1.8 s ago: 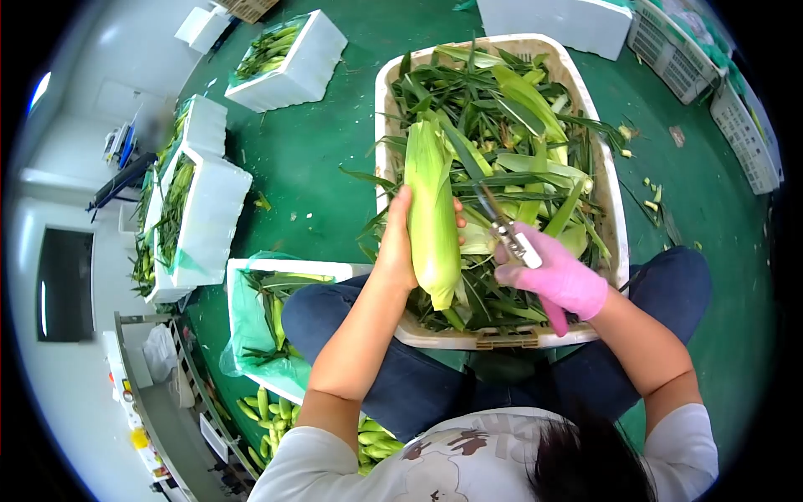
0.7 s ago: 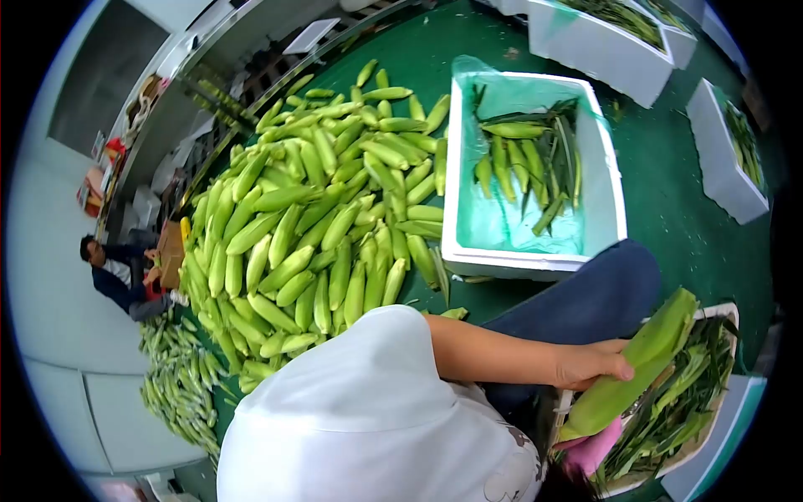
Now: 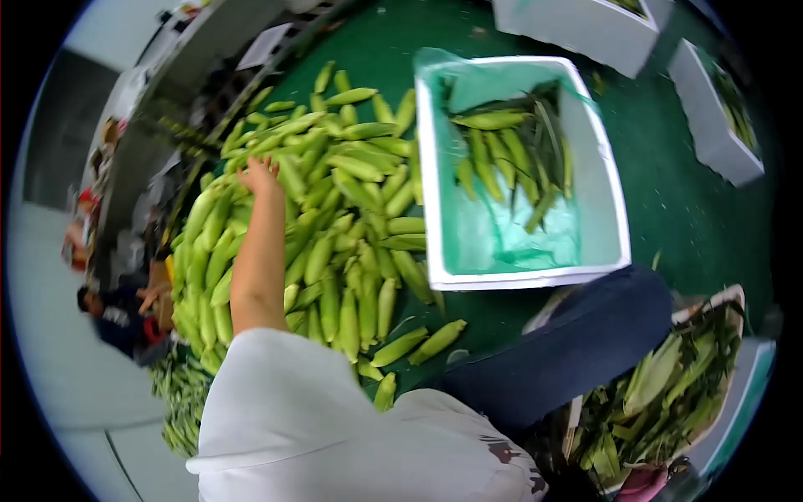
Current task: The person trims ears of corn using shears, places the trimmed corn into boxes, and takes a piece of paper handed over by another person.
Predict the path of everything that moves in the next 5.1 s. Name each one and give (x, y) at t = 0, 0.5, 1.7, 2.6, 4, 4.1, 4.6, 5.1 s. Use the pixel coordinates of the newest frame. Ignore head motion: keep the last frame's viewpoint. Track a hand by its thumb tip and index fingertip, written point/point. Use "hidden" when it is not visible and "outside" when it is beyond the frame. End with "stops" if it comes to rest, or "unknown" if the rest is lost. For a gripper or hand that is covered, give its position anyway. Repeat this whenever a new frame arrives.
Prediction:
pruning shears with pink and white handles: hidden hidden (678, 471) (679, 473) (647, 465) (648, 462) (651, 460) (670, 477)
ear of corn in green husk: (565, 166) (569, 143) (690, 426) (686, 413) (672, 432) (669, 432) (693, 421) (686, 433)
left hand: (254, 153)/(238, 167) (575, 171)/(553, 141) (678, 429)/(668, 421) (708, 386)/(690, 400) (663, 422)/(664, 405) (659, 425)/(662, 405) (689, 415)/(695, 395) (703, 410)/(676, 422)
right hand: (664, 456)/(668, 452) (636, 472)/(653, 476) (676, 470)/(677, 461) (674, 470)/(690, 460) (634, 479)/(647, 459) (637, 474)/(643, 461) (650, 468)/(645, 447) (670, 478)/(672, 459)

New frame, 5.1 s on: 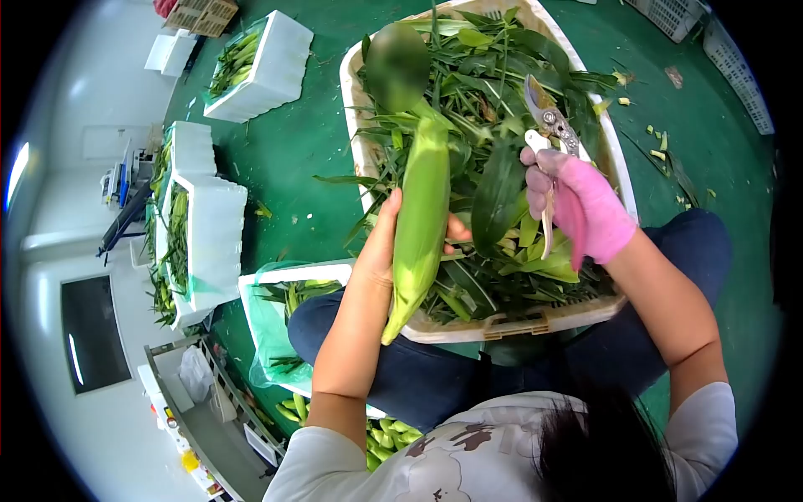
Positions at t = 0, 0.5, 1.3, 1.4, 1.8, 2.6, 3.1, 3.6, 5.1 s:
pruning shears with pink and white handles: (556, 144) (466, 265) (445, 268) (452, 304) (468, 251) (488, 210) (485, 273) hidden (527, 185)
ear of corn in green husk: (420, 223) (371, 199) (364, 204) (353, 224) (390, 219) (297, 331) hidden hidden hidden
ear of corn in green husk: hidden hidden hidden hidden hidden hidden (296, 327) (320, 303) (428, 213)
left hand: (390, 188)/(450, 196) (381, 186)/(371, 167) (302, 180)/(346, 164) (299, 184)/(342, 173) (348, 201)/(397, 189) (273, 333)/(296, 298) (320, 501)/(319, 490) (328, 301)/(338, 297) (439, 249)/(428, 187)
right hand: (547, 160)/(518, 162) (462, 272)/(443, 282) (451, 322)/(436, 297) (475, 356)/(447, 336) (482, 313)/(447, 264) (482, 235)/(485, 196) (482, 248)/(473, 251) (440, 329)/(459, 323) (516, 228)/(509, 159)

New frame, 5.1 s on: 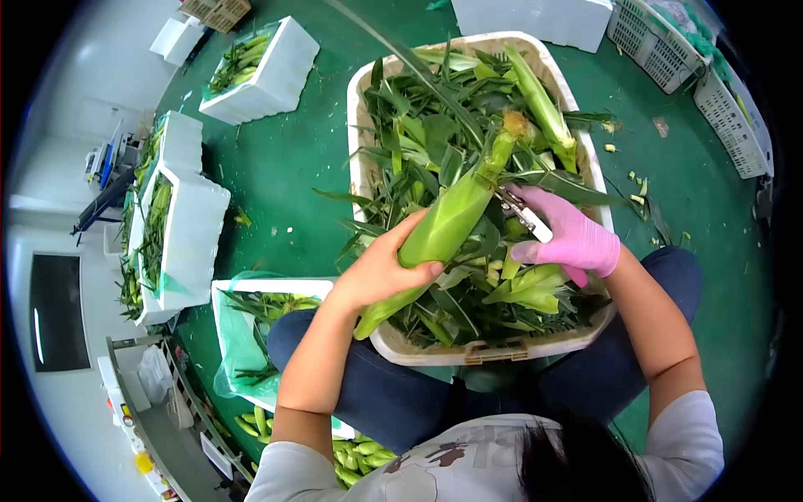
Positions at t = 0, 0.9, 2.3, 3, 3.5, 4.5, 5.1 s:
pruning shears with pink and white handles: (527, 218) (529, 288) (547, 236) (493, 256) (490, 234) (494, 242) (448, 270)
ear of corn in green husk: (439, 235) (452, 277) (479, 251) (418, 211) (402, 200) (264, 314) hidden
left hand: (440, 271)/(432, 212) (422, 316)/(440, 264) (458, 275)/(465, 237) (394, 196)/(398, 186) (349, 195)/(391, 182) (219, 293)/(244, 249) (250, 475)/(250, 471)
right hand: (516, 256)/(510, 194) (534, 328)/(512, 266) (539, 231)/(528, 243) (474, 280)/(469, 254) (473, 254)/(473, 238) (503, 256)/(474, 255) (448, 273)/(443, 265)

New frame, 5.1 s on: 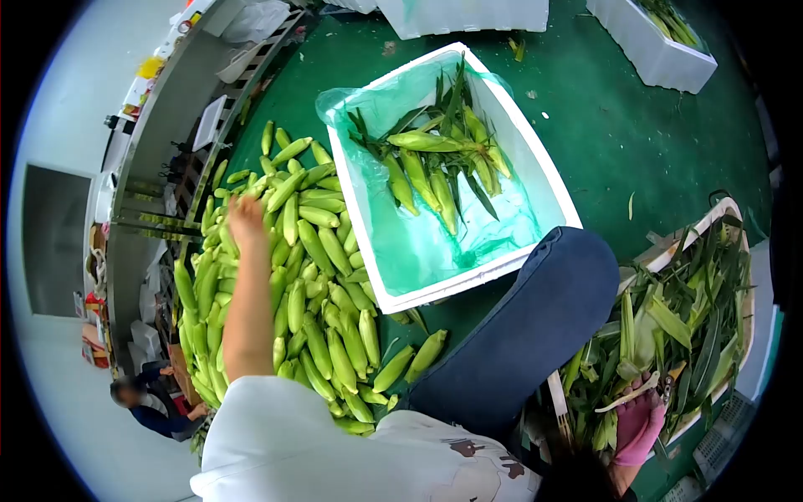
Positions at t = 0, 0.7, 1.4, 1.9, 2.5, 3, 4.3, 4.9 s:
pruning shears with pink and white handles: (655, 389) (659, 422) (660, 461) (672, 434) (667, 444) (679, 406) (662, 448) (689, 455)
ear of corn in green husk: (427, 142) (450, 161) (713, 334) (662, 388) (721, 344) (710, 356) (669, 380) (673, 423)
left hand: (232, 203)/(236, 196) (439, 171)/(442, 146) (747, 324)/(732, 320) (675, 416)/(680, 389) (734, 355)/(735, 322) (731, 337)/(722, 329) (667, 404)/(682, 375) (656, 441)/(702, 423)
right hand: (662, 399)/(650, 374) (660, 410)/(651, 395) (633, 474)/(677, 429) (658, 444)/(678, 419) (652, 460)/(658, 433) (671, 404)/(679, 395) (648, 470)/(647, 439) (678, 456)/(683, 444)

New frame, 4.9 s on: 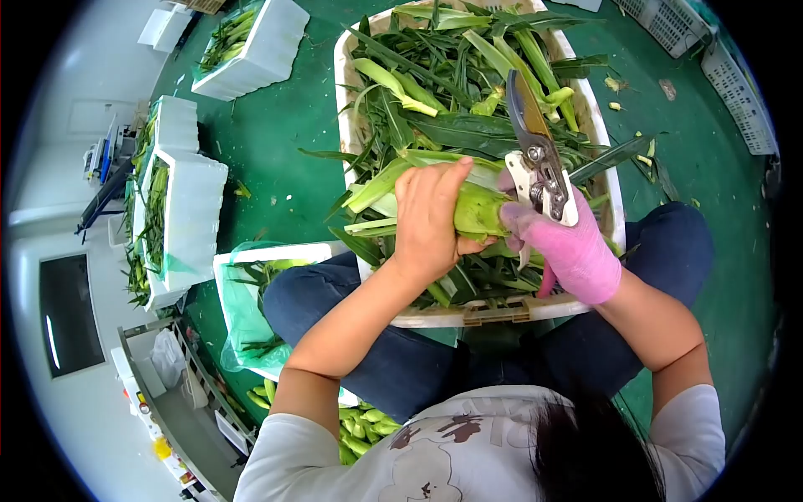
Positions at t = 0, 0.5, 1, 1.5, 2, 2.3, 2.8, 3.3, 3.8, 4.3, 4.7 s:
pruning shears with pink and white handles: (541, 169) (571, 161) (556, 139) (472, 287) (425, 132) (423, 137) (417, 155) (452, 232) (515, 175) (498, 194) (506, 199)
ear of corn in green husk: (470, 210) (488, 183) (474, 195) (369, 274) (300, 475) hidden hidden hidden hidden hidden hidden
ear of corn in green husk: hidden hidden hidden hidden (317, 316) (317, 316) (314, 313) (172, 268) (433, 191) (397, 210) (414, 212)
left hand: (499, 236)/(469, 158) (474, 217)/(451, 223) (400, 178)/(422, 224) (349, 280)/(401, 272) (309, 468)/(306, 483) (285, 365)/(282, 358) (318, 308)/(305, 317) (166, 264)/(184, 227) (444, 188)/(450, 173) (410, 220)/(423, 192) (406, 214)/(444, 204)
right hand: (511, 213)/(505, 194) (523, 193)/(522, 163) (542, 170)/(508, 145) (443, 338)/(434, 264) (427, 149)/(417, 100) (472, 90)/(461, 83) (407, 166)/(414, 146) (440, 292)/(419, 215) (506, 222)/(502, 149) (499, 239)/(483, 214) (500, 244)/(491, 230)

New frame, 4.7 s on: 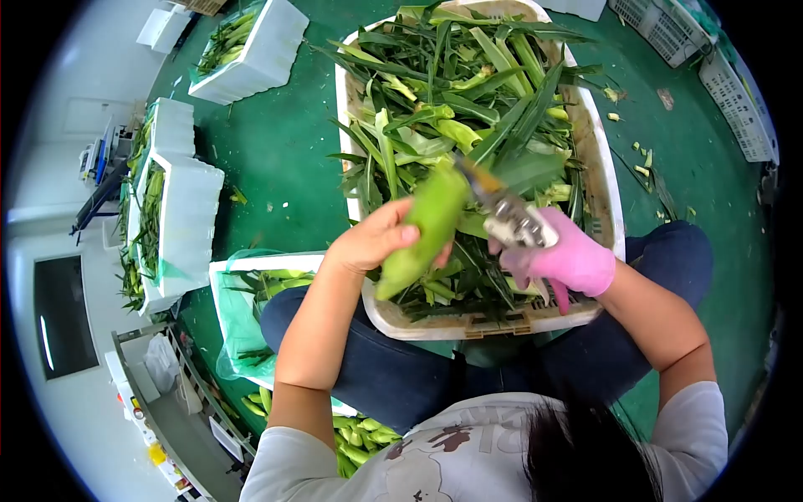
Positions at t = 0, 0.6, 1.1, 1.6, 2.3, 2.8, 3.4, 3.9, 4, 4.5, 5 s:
pruning shears with pink and white handles: (514, 220) (487, 206) (529, 260) (524, 191) (539, 186) (559, 171) (535, 160) (470, 303) (499, 255) (493, 206) hidden
ear of corn in green husk: (423, 232) (407, 187) (329, 248) (342, 235) (475, 219) (486, 205) (474, 226) (406, 245) (261, 315) hidden hidden
left hand: (416, 235)/(450, 222) (378, 179)/(401, 163) (313, 174)/(365, 166) (333, 293)/(398, 217) (447, 228)/(459, 185) (481, 230)/(448, 187) (416, 193)/(452, 212) (407, 277)/(433, 251) (280, 340)/(298, 311) (260, 442)/(260, 445) (286, 279)/(292, 276)
right hand: (508, 265)/(498, 249) (465, 226)/(471, 208) (579, 290)/(496, 281) (553, 174)/(529, 175) (513, 221)/(500, 204) (528, 212)/(513, 178) (533, 186)/(502, 167) (465, 312)/(435, 277) (479, 284)/(468, 223) (483, 235)/(477, 210) (549, 219)/(541, 206)

